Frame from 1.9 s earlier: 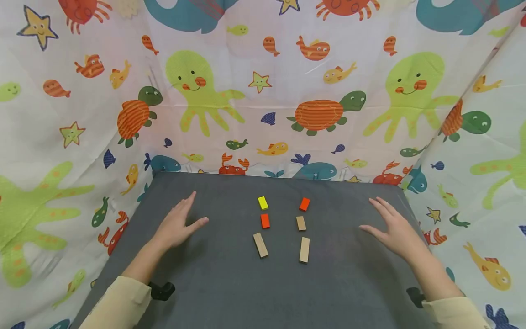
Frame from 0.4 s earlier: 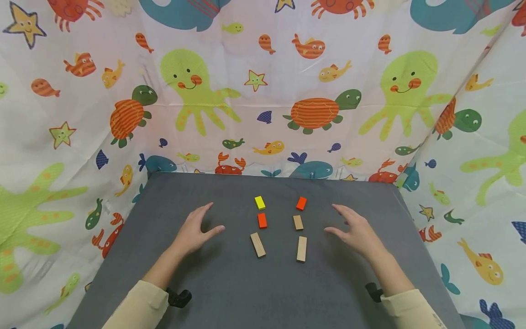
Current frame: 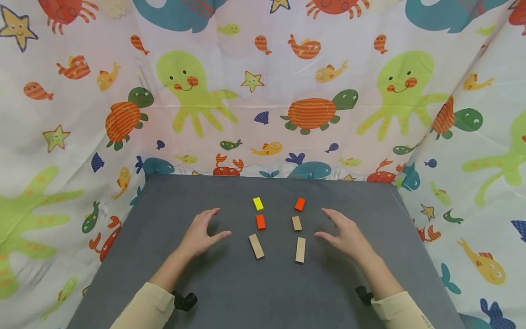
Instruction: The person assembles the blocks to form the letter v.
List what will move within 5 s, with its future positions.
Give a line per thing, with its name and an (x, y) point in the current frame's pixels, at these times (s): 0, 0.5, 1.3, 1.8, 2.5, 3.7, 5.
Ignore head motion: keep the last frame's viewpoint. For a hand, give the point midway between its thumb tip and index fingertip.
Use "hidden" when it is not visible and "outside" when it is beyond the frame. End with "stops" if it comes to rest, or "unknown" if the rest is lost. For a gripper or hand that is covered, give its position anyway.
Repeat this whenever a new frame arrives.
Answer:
left hand: (228, 220) (233, 222) (243, 228) (250, 231) (258, 237) (262, 244) (271, 245)
right hand: (320, 222) (316, 226) (309, 230) (306, 232) (303, 237) (299, 246) (298, 243)

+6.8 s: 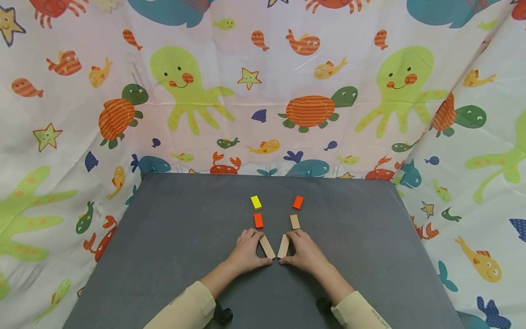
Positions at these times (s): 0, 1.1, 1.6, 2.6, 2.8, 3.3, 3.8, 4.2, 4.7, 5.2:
right hand: (284, 246) (286, 242) (293, 230) (297, 222) stops

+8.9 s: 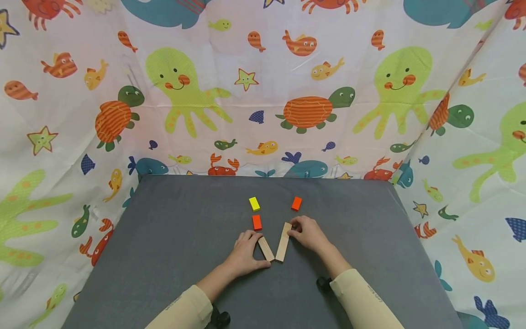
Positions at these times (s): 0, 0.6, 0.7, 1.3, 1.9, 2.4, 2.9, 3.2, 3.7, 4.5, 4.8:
right hand: (290, 228) (293, 219) (294, 218) (296, 209) (298, 205) stops

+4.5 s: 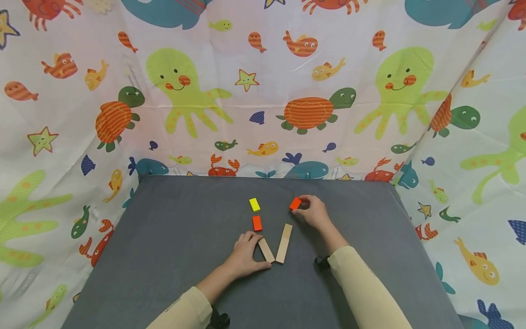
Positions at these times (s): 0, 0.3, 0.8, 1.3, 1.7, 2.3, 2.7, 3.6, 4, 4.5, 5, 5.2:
red block: (295, 204) (294, 205) (293, 208) (293, 209) (292, 211) (291, 213) stops
right hand: (297, 203) (296, 205) (296, 207) (295, 209) (294, 210) stops

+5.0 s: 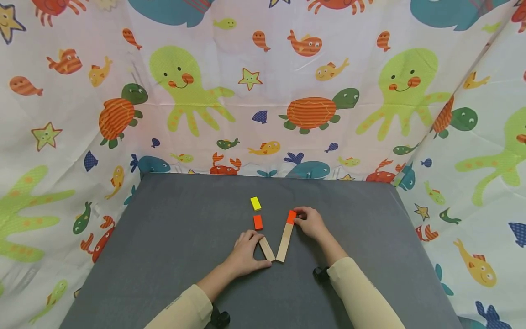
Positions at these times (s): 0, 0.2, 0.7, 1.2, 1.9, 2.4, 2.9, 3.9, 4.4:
left hand: (270, 248) (271, 248) (270, 248) (271, 247) (263, 230) (260, 223) stops

